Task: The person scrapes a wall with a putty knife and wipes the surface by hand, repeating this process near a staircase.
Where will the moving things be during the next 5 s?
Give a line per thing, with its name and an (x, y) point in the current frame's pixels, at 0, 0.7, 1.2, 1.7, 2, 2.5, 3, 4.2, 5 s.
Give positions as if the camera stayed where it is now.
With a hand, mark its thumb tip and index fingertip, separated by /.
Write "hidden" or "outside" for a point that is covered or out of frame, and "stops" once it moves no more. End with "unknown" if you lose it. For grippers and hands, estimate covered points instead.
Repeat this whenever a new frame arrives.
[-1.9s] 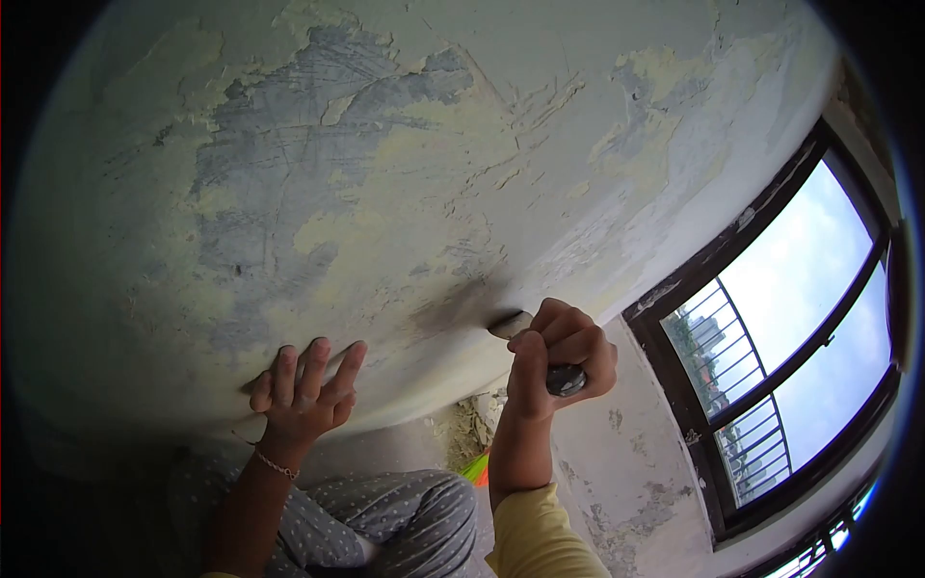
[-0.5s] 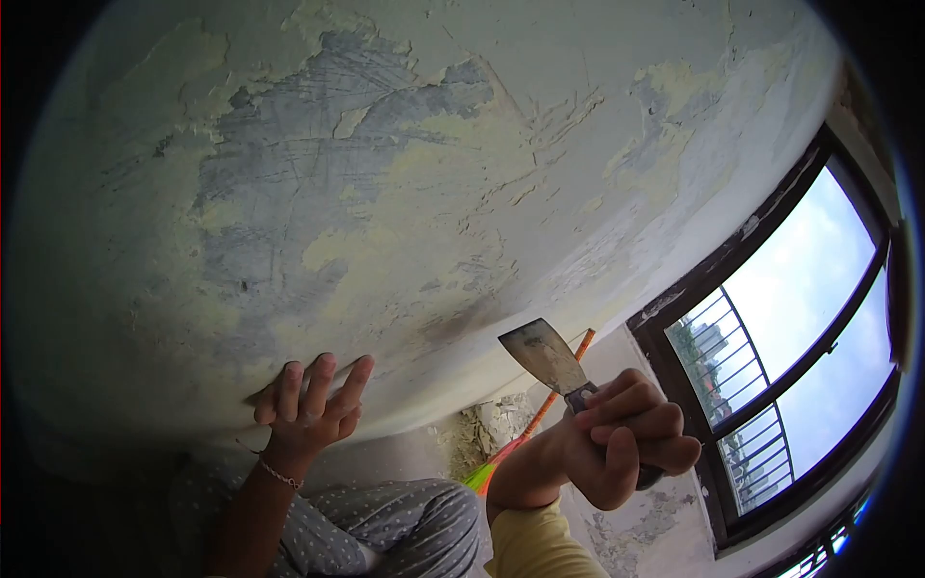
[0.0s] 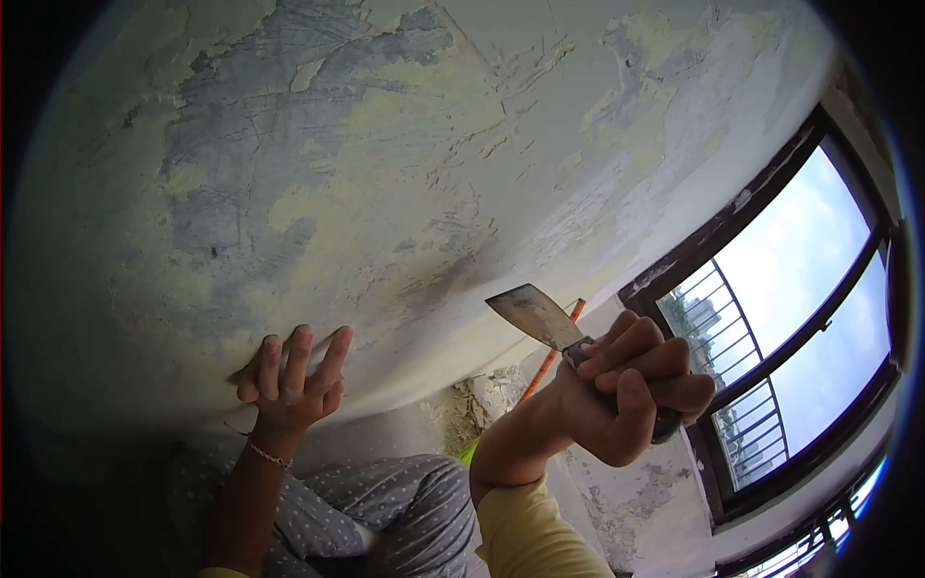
metal putty knife with dark handle: (562, 337) (619, 387) (574, 334) (537, 326) (556, 305) (600, 342) (627, 370) (544, 318) (594, 342)
right hand: (637, 381)/(652, 402) (691, 435)/(688, 447) (652, 361)/(654, 380) (600, 340)/(613, 356) (656, 341)/(652, 364) (688, 370)/(680, 389) (702, 390)/(693, 408) (634, 340)/(631, 358) (682, 367)/(675, 385)

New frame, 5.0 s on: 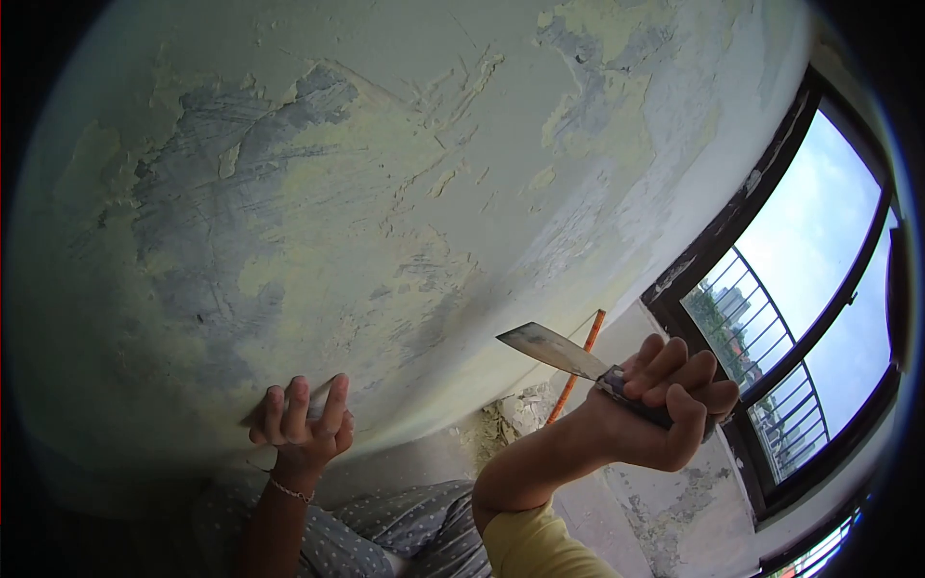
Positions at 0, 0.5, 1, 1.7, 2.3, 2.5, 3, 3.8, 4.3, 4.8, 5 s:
metal putty knife with dark handle: (590, 368) (540, 357) (578, 352) (529, 430) (549, 353) (566, 418) (500, 342) (530, 315) (589, 367) (464, 472) (474, 470)
left hand: (336, 410)/(345, 378) (337, 409)/(344, 378) (338, 409)/(343, 378) (334, 409)/(343, 377) (333, 410)/(343, 379) (333, 410)/(342, 381) (337, 412)/(343, 381) (333, 406)/(344, 380) (341, 408)/(343, 376) (350, 401)/(341, 362) (399, 375)/(397, 324)
right hand: (687, 387)/(683, 405) (614, 362)/(621, 380) (654, 390)/(666, 406) (516, 500)/(543, 524) (557, 405)/(588, 425) (567, 474)/(600, 488) (532, 391)/(572, 408) (578, 327)/(608, 330) (661, 391)/(663, 396) (508, 429)/(495, 446) (506, 424)/(495, 443)

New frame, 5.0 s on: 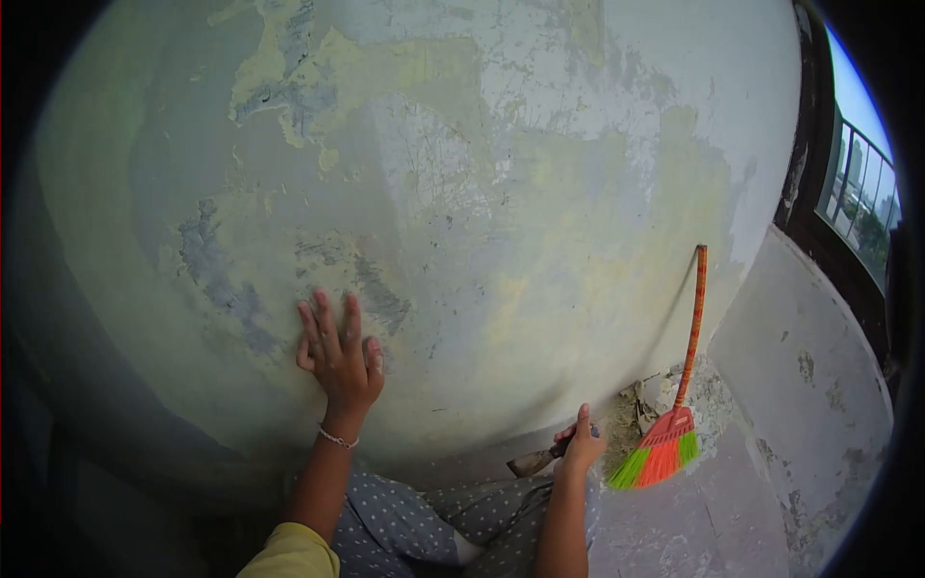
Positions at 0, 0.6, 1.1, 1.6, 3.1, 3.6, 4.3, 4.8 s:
metal putty knife with dark handle: (548, 455) (552, 459) (550, 458) (553, 453) (655, 203) (663, 179) (632, 194) (577, 184)
left hand: (368, 336)/(344, 295) (482, 316)/(502, 259) (471, 163)/(472, 86) (478, 244)/(520, 184) unknown
right hand: (587, 402)/(578, 425) (604, 411)/(591, 433) (603, 411)/(590, 432) (618, 410)/(598, 427) (803, 200)/(765, 232) (769, 141)/(739, 181) (765, 173)/(730, 215) (702, 140)/(676, 190)

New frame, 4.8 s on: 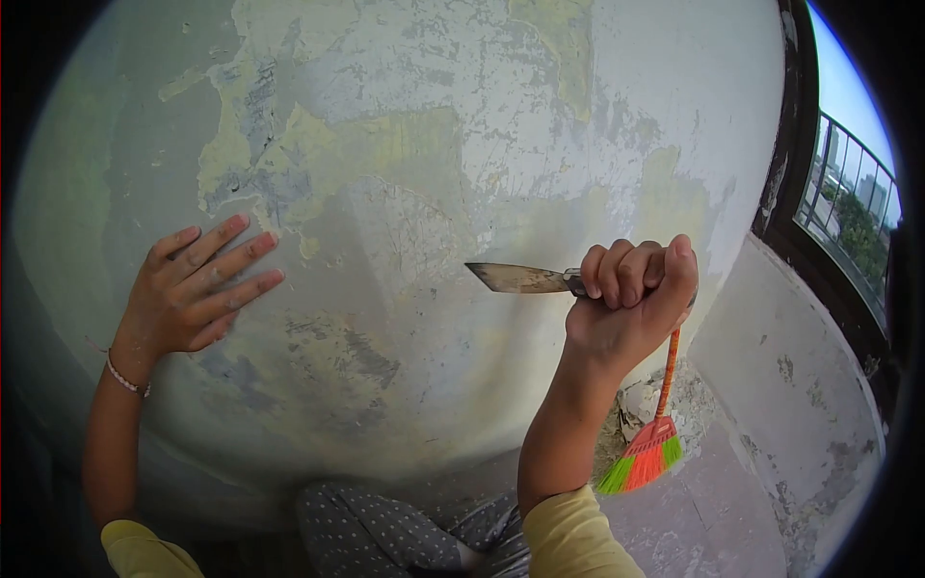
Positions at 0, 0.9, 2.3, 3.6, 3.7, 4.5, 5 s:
metal putty knife with dark handle: (559, 282) (606, 282) (493, 312) (535, 270) (538, 268) (549, 286) (566, 278)
right hand: (688, 238)/(656, 286) (747, 260)/(710, 306) (617, 255)/(598, 311) (672, 210)/(642, 265) (687, 206)/(657, 264) (708, 225)/(665, 285) (704, 235)/(660, 284)

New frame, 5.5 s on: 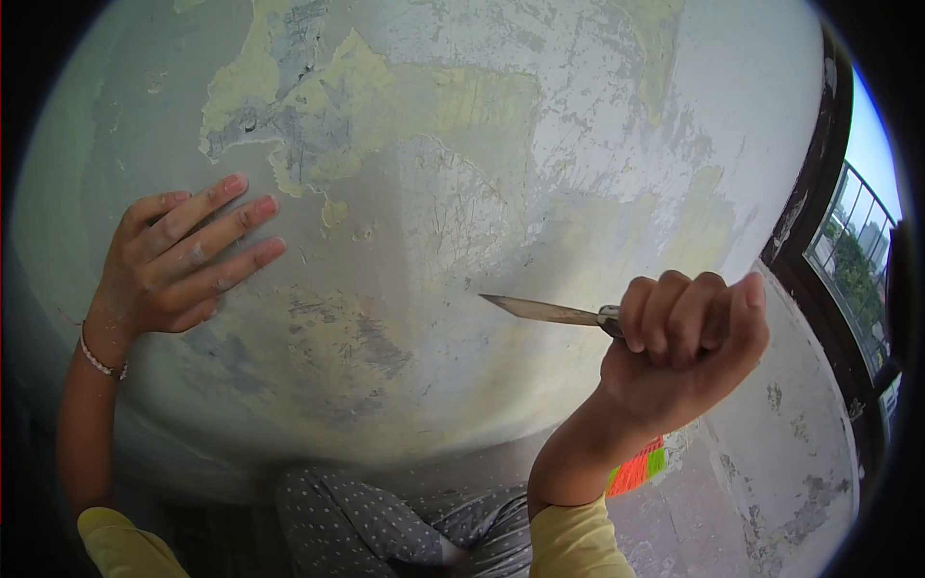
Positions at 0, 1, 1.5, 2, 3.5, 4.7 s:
metal putty knife with dark handle: (590, 318) (610, 306) (643, 352) (634, 320) (626, 311) (545, 306)
left hand: (198, 257)/(267, 243) (193, 258)/(264, 243) (199, 255)/(267, 238) (205, 261)/(265, 239) (223, 270)/(270, 240) (225, 240)/(282, 191)
right hand: (769, 300)/(720, 344) (756, 298)/(710, 332) (788, 392)/(737, 416) (766, 342)/(725, 370) (749, 292)/(716, 324) (696, 272)/(665, 308)

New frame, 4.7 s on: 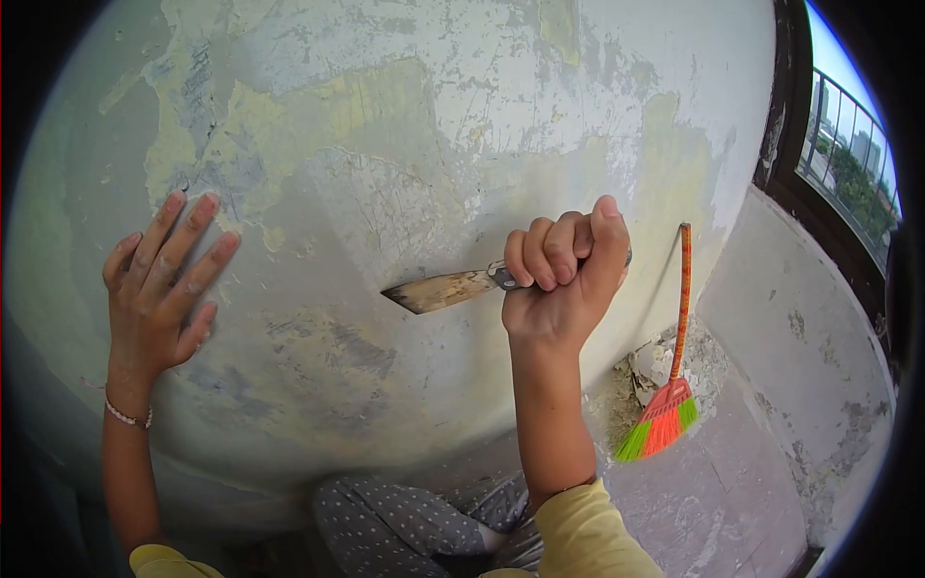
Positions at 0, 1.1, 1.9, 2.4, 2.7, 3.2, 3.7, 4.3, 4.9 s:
metal putty knife with dark handle: (484, 280) (605, 224) (630, 264) (660, 259) (582, 212) (593, 220) (489, 251) (632, 251) (545, 223)
left hand: (194, 287)/(227, 236) (189, 285)/(228, 233) (179, 284)/(212, 241) stops
right hand: (645, 208)/(617, 255) (743, 199)/(707, 239) (793, 265)/(745, 306) (798, 270)/(753, 301) (764, 186)/(721, 236) (777, 188)/(731, 239) (683, 176)/(633, 243) (783, 230)/(744, 272) (748, 223)/(694, 266)

